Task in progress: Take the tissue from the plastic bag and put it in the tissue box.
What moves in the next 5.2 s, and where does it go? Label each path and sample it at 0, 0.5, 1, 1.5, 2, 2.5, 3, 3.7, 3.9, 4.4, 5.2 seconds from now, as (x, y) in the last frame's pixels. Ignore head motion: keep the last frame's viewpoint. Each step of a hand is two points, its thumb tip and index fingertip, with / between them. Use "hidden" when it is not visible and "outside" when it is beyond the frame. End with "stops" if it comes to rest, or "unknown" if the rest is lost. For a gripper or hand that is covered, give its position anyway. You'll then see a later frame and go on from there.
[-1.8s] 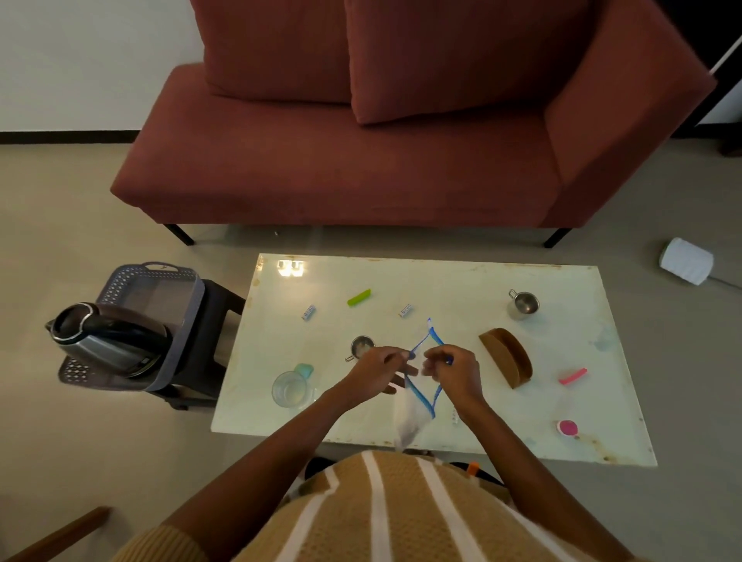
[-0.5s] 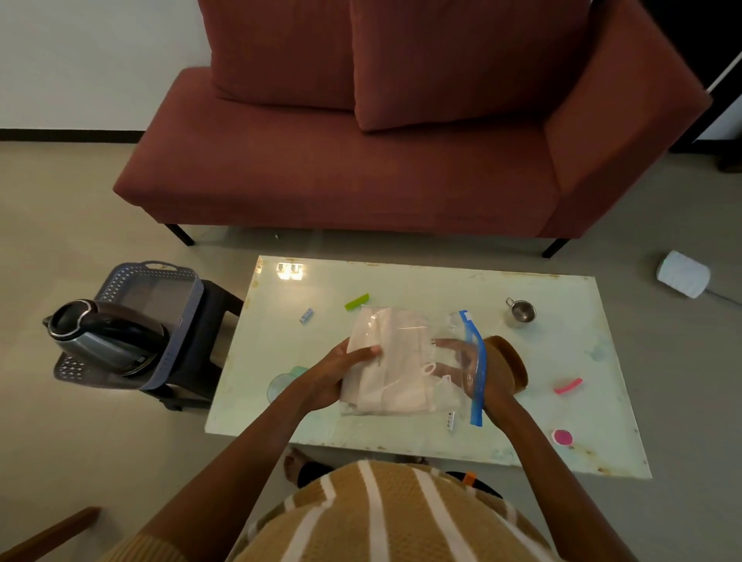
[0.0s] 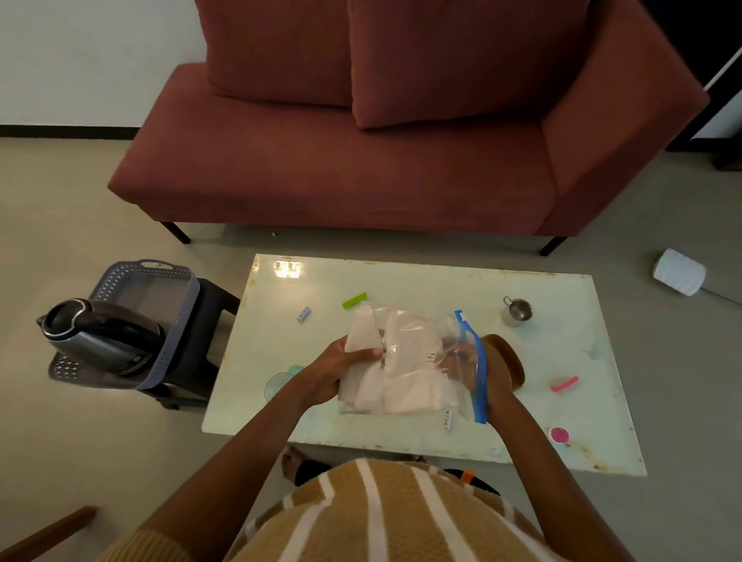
clear zip bag with blue seal: (412, 362) (409, 361) (400, 361) (382, 351) (326, 325) (261, 331) (274, 340) stops
stack of white tissues: (410, 363) (428, 366) (438, 370) (502, 364) (396, 321) (297, 298) (309, 316) (368, 330) (399, 358) (439, 367) (421, 360)
left hand: (385, 354)/(386, 339) (377, 350)/(380, 335) (366, 344)/(368, 330) (351, 331)/(348, 319) (288, 322)/(286, 310) (216, 327)/(216, 328) (224, 353)/(220, 354) (373, 307)/(380, 312) (392, 326)/(410, 338) (418, 343)/(425, 352) (400, 325)/(423, 341)

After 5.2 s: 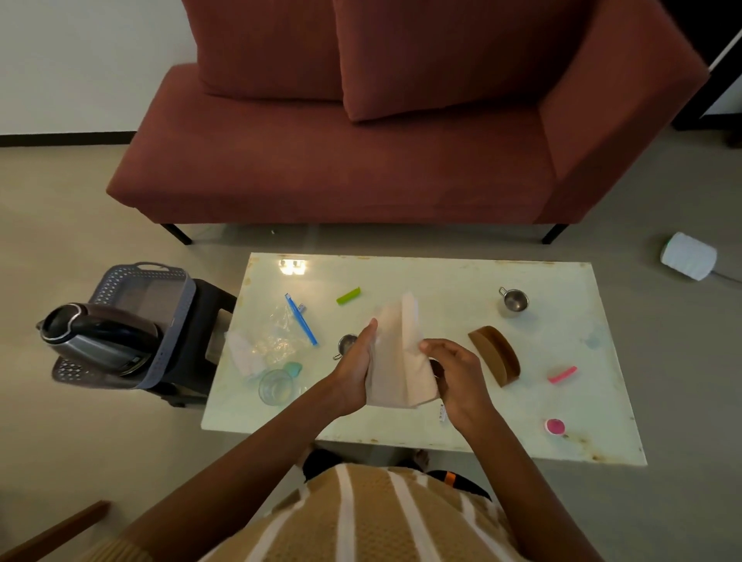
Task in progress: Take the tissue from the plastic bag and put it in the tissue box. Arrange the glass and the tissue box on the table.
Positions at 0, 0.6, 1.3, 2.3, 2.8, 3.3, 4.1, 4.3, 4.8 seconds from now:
stack of white tissues: (399, 353) (416, 351) (490, 354) (493, 343) (496, 347) (491, 340) (499, 347) stops
clear drinking glass: (276, 387) (276, 387) (276, 387) (276, 387) (276, 387) (276, 387) (276, 387) (281, 384) (322, 315)
left hand: (378, 319)/(402, 335) (394, 325)/(402, 332) (450, 338)/(456, 332) (458, 359)/(466, 358) (463, 366)/(472, 365) (436, 366)/(445, 367) (296, 393)/(277, 369) (296, 391)/(279, 365) (334, 324)/(322, 296)
right hand: (418, 344)/(415, 345) (427, 344)/(423, 341) (496, 356)/(498, 349) (509, 354)/(510, 349) (519, 370)/(520, 369) (492, 367)/(497, 356) (339, 406)/(336, 399) (343, 400)/(340, 393) (420, 346)/(418, 339)

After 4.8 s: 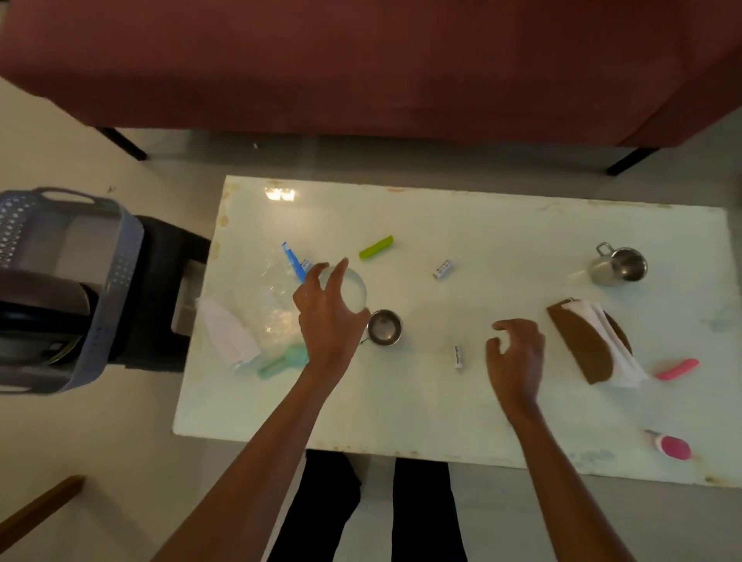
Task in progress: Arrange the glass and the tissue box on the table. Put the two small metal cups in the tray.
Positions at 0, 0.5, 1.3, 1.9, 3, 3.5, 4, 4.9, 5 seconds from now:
stack of white tissues: (610, 342) (610, 342) (558, 295) (489, 226) (486, 236) stops
brown wooden tissue holder: (589, 340) (589, 340) (544, 312) (480, 244) stops
clear drinking glass: (343, 292) (435, 222) (444, 241) (440, 244) (434, 235) stops
small steel cup: (623, 265) (623, 265) (623, 265) (623, 265) (623, 265) (619, 267) (508, 337) (233, 379) (202, 382)
small steel cup: (384, 328) (384, 328) (384, 328) (384, 328) (384, 328) (384, 328) (384, 328) (369, 341) (349, 349)
left hand: (363, 308)/(343, 261) (453, 240)/(437, 197) (454, 263)/(453, 220) (454, 259)/(418, 220) (468, 279)/(473, 253) (497, 318)/(506, 318) (510, 377)/(490, 304) (263, 400)/(218, 349) (231, 409)/(185, 350)
right hand: (498, 343)/(493, 330) (586, 350)/(628, 321) (555, 318)/(572, 307) (477, 234)/(503, 226) (566, 291)/(576, 282) (615, 286)/(610, 280) (522, 367)/(525, 362) (366, 357)/(360, 323) (342, 369)/(338, 330)

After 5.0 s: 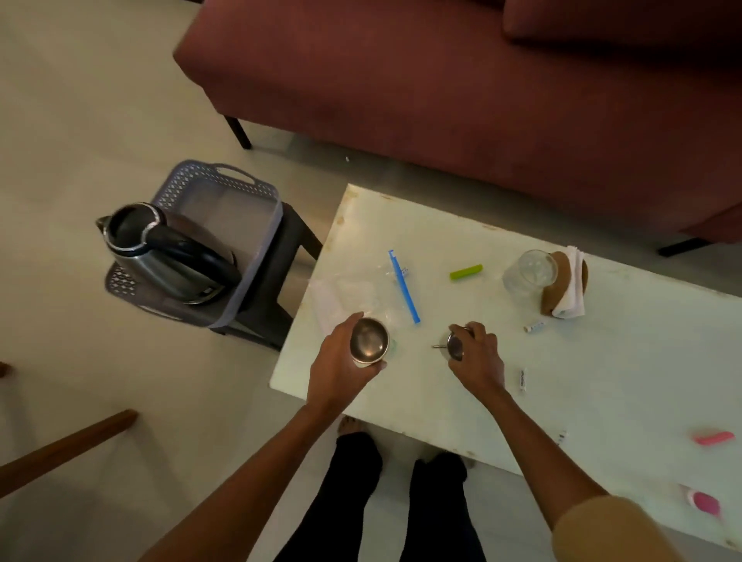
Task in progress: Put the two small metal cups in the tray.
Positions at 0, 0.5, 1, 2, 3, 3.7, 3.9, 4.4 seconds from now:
small steel cup: (369, 341) (325, 343) (232, 305) (74, 205) (150, 163) (174, 173) (188, 184) (245, 228)
small steel cup: (457, 346) (409, 379) (318, 313) (236, 226) (261, 208) stops
left hand: (389, 365)/(359, 314) (344, 377)/(316, 308) (248, 342)/(219, 273) (63, 230)/(54, 166) (146, 170)/(149, 127) (163, 187)/(173, 139) (168, 191)/(181, 143) (152, 174)/(171, 162)
right hand: (453, 360)/(453, 330) (392, 386)/(414, 351) (299, 321)/(327, 284) (208, 225)/(258, 205) (245, 214)/(269, 197) (168, 161)/(175, 153) (193, 175)/(192, 170) (252, 226)/(244, 225)

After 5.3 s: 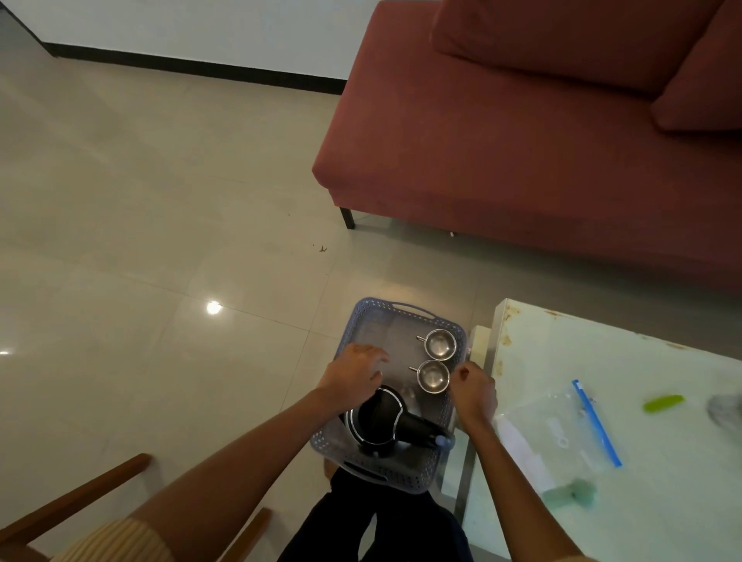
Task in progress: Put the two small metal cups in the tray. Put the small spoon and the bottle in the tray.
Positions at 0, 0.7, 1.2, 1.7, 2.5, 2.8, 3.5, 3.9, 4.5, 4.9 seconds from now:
small mint green spoon: (573, 494) (573, 494) (573, 494) (573, 494) (625, 524) outside outside outside outside outside
left hand: (377, 368)/(389, 355) (391, 498)/(416, 455) outside/(544, 558) outside (643, 536)/(619, 518) outside outside outside outside outside
right hand: (460, 373)/(454, 377) (528, 548)/(517, 547) outside outside outside outside outside outside outside outside

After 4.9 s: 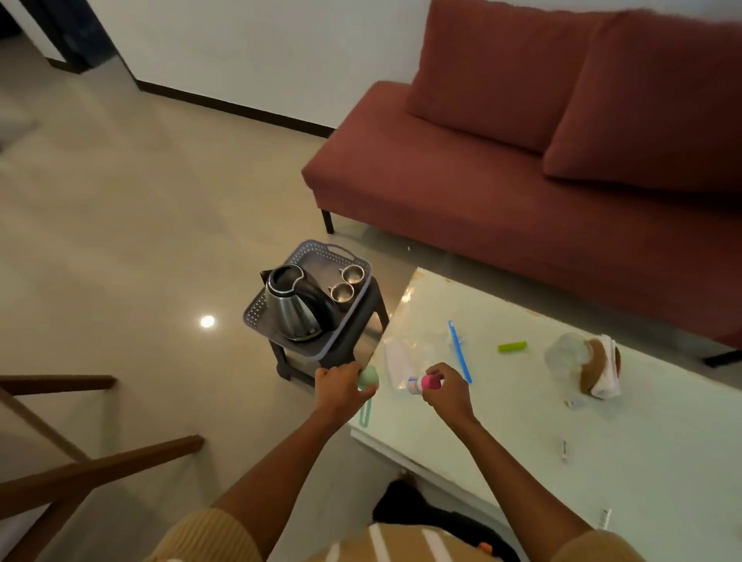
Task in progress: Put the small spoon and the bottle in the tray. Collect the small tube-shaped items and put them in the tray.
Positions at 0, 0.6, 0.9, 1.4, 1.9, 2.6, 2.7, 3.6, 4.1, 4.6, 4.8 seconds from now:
small mint green spoon: (368, 386) (316, 238) (314, 233) (317, 264) (328, 281) (335, 284) (335, 284) (335, 284) (335, 284) (335, 284) hidden
small bottle with pink cap: (425, 382) (380, 306) (352, 267) (332, 272) (335, 285) stops
left hand: (376, 381)/(363, 374) (320, 246)/(312, 232) (317, 232)/(315, 222) (319, 256)/(315, 251) (331, 274)/(324, 269) (329, 272)/(327, 276) (329, 267)/(327, 273) (403, 360)/(405, 361) (416, 400)/(418, 400) (544, 473)/(544, 477) (570, 492)/(572, 497)
right hand: (425, 391)/(426, 379) (385, 311)/(389, 302) (354, 272)/(357, 267) (332, 273)/(334, 273) (334, 293)/(340, 284) (367, 291)/(367, 287) (374, 291)/(372, 293) (453, 395)/(448, 399) (478, 450)/(469, 449) (606, 540)/(598, 538) (625, 548)/(625, 534)

